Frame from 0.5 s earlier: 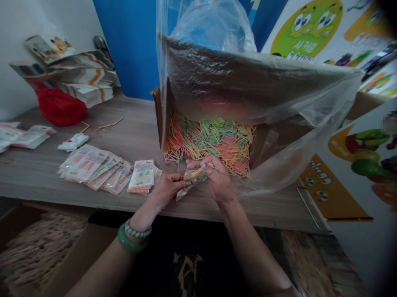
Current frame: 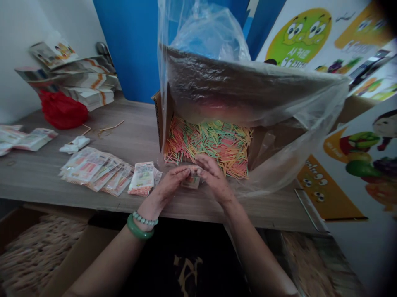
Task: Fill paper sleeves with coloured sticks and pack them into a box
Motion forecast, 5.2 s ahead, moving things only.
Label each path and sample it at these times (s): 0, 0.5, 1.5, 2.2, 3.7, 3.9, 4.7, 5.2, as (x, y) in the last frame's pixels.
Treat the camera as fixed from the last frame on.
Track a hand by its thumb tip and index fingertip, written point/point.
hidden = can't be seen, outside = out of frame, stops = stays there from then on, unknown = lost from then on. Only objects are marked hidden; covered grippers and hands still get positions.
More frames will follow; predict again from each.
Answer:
printed stick sleeve: (192, 178) (184, 183) (119, 179) stops
printed stick sleeve: hidden (140, 175) (146, 174) (199, 191) (213, 183) (199, 171) (175, 191) (198, 187)
bunch of coloured sticks: hidden hidden hidden (238, 168) hidden hidden (192, 171) (199, 173)
left hand: (194, 171)/(198, 172) (188, 173)/(186, 180) (115, 166)/(116, 160) (198, 191)/(196, 196) (210, 179)/(213, 182) (201, 168)/(203, 167) (176, 190)/(174, 193) (204, 182)/(203, 180)
right hand: (196, 171)/(194, 163) (186, 184)/(188, 188) (158, 173)/(159, 177) (238, 174)/(230, 169) (202, 175)/(199, 172) (205, 173)/(201, 171) (192, 176)/(193, 178) (189, 181)/(192, 183)

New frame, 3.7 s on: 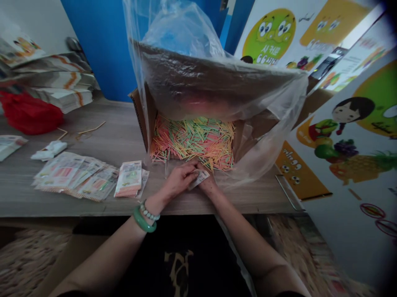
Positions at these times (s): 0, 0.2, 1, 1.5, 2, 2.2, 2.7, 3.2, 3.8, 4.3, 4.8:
printed stick sleeve: (198, 177) (184, 167) (161, 189) (183, 183) (183, 184) (174, 180) (175, 183) (176, 182) (181, 176) (180, 181) (179, 180)
bunch of coloured sticks: hidden hidden (180, 169) (187, 169) (194, 170) (197, 171) (194, 172) (200, 168) (184, 166) (183, 172) hidden
left hand: (196, 174)/(199, 176) (187, 164)/(188, 163) (163, 188)/(161, 191) (189, 177)/(190, 175) (187, 179)/(186, 175) (180, 176)/(178, 176) (181, 179)/(179, 176) (184, 177)/(182, 178) (186, 179)/(174, 187) (186, 177)/(183, 181) (186, 175)/(185, 179)
right hand: (190, 172)/(187, 168) (192, 169)/(188, 168) (180, 173)/(182, 175) (176, 178)/(180, 180) (179, 173)/(178, 178) (194, 169)/(193, 171) (194, 172)/(192, 173) (199, 165)/(199, 166) (189, 154)/(187, 159) (187, 162)/(184, 168) (179, 168)/(177, 174)

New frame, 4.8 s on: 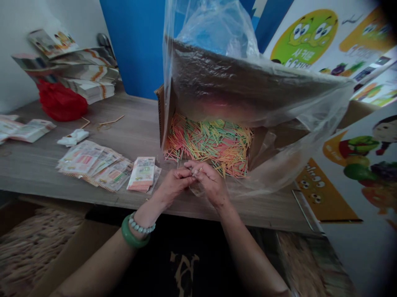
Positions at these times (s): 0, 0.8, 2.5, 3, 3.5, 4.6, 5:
printed stick sleeve: (195, 182) (182, 179) hidden hidden hidden hidden hidden
bundle of filled sleeves: hidden (94, 169) (96, 171) (95, 167) (94, 168) (56, 179) (50, 188)
left hand: (201, 178)/(199, 181) (188, 171)/(187, 179) (95, 158)/(85, 163) (97, 161)/(90, 157) (102, 173)/(94, 164) (81, 190)/(75, 176) (76, 197)/(73, 179)
right hand: (195, 170)/(192, 175) (186, 179)/(184, 180) (118, 177)/(113, 185) (108, 176)/(109, 176) (109, 179)/(105, 177) (92, 189)/(87, 162) (73, 194)/(74, 174)

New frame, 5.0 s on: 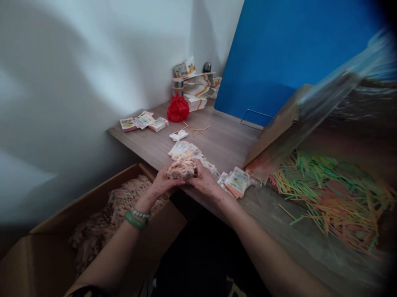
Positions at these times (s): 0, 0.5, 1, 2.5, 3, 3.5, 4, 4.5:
bundle of filled sleeves: (182, 169) (180, 171) (179, 170) (109, 210) (102, 213) hidden hidden hidden
stack of empty printed sleeves: (236, 182) (236, 182) (236, 182) (236, 182) (236, 182) (236, 182) (236, 178) (243, 187)
left hand: (185, 181)/(183, 166) (183, 184)/(182, 165) (183, 182)/(178, 162) (112, 212)/(111, 205) (106, 212)/(99, 209) unknown

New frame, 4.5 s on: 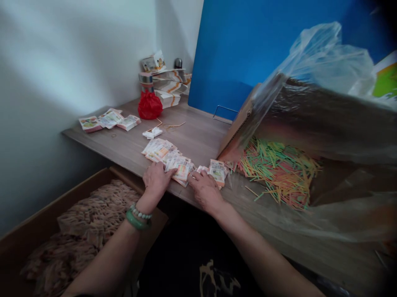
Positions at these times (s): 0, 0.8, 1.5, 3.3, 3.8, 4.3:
left hand: (174, 168)/(166, 171) (179, 170)/(173, 164) (187, 179)/(186, 166) unknown
right hand: (197, 185)/(189, 182) (184, 170)/(184, 173) (181, 177)/(182, 166) (165, 192)/(161, 193) (175, 159)/(179, 165) (169, 159)/(172, 158)

